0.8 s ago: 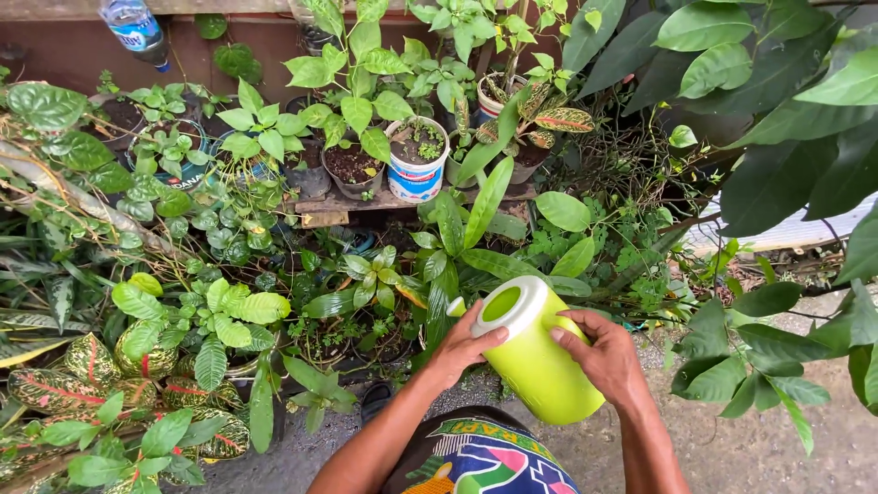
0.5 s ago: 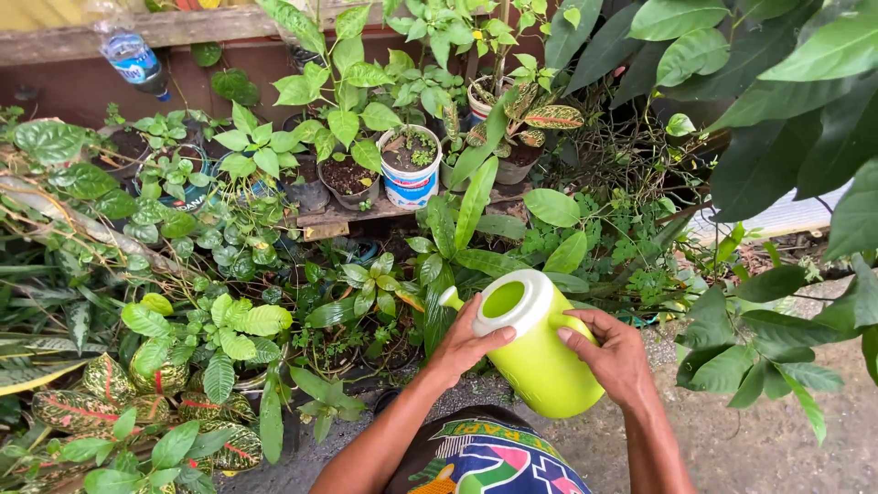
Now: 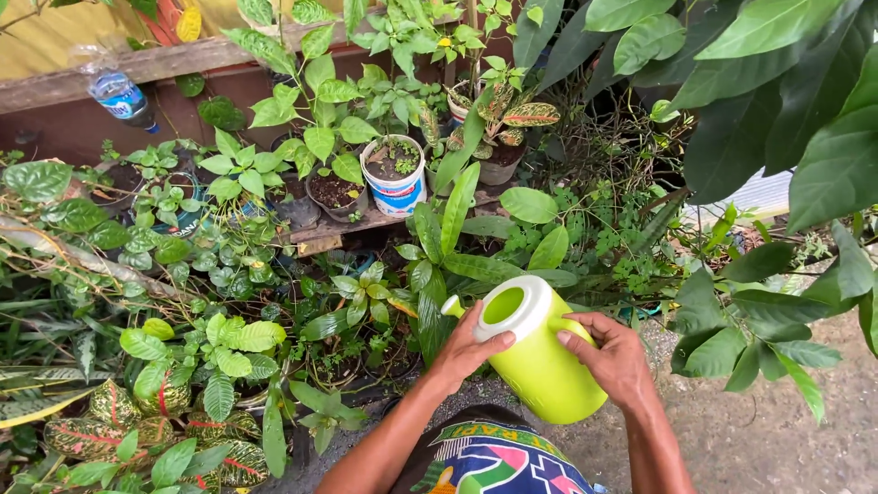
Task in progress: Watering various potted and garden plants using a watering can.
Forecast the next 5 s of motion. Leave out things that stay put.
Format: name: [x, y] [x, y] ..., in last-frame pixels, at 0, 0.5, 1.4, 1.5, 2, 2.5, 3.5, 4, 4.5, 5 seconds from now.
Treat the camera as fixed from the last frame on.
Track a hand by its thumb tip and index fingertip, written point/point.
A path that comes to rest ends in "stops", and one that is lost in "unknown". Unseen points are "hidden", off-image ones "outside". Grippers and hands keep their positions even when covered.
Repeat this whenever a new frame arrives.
lime green watering can with white top: [536, 349] [513, 342] [538, 354] [546, 354] [560, 351] [521, 346] [521, 344] [519, 346] [470, 327] [455, 325]
left hand: [511, 336]/[479, 300] [475, 330]/[460, 303] [508, 349]/[482, 300] [520, 351]/[490, 299] [538, 347]/[505, 296] [487, 332]/[471, 302] [495, 339]/[467, 295] [490, 336]/[462, 302] [437, 320]/[422, 299] [428, 318]/[406, 294]
right hand: [562, 338]/[562, 322] [524, 325]/[525, 309] [564, 351]/[565, 332] [575, 353]/[577, 334] [590, 351]/[593, 332] [537, 328]/[539, 314] [548, 337]/[551, 319] [537, 336]/[544, 317] [470, 309]/[476, 293] [466, 310]/[471, 292]

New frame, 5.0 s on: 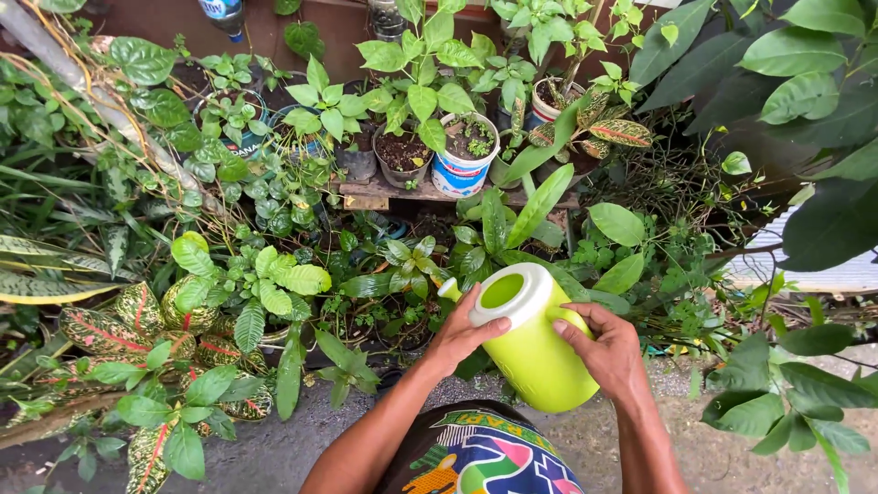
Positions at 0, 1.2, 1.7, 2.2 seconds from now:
lime green watering can with white top: [531, 336] [509, 335] [478, 320] [492, 323]
left hand: [508, 322]/[475, 287] [481, 324]/[451, 294] [451, 312]/[427, 286] [483, 317]/[440, 273]
right hand: [552, 326]/[558, 308] [527, 322]/[533, 301] [492, 306]/[495, 285] [526, 316]/[532, 296]

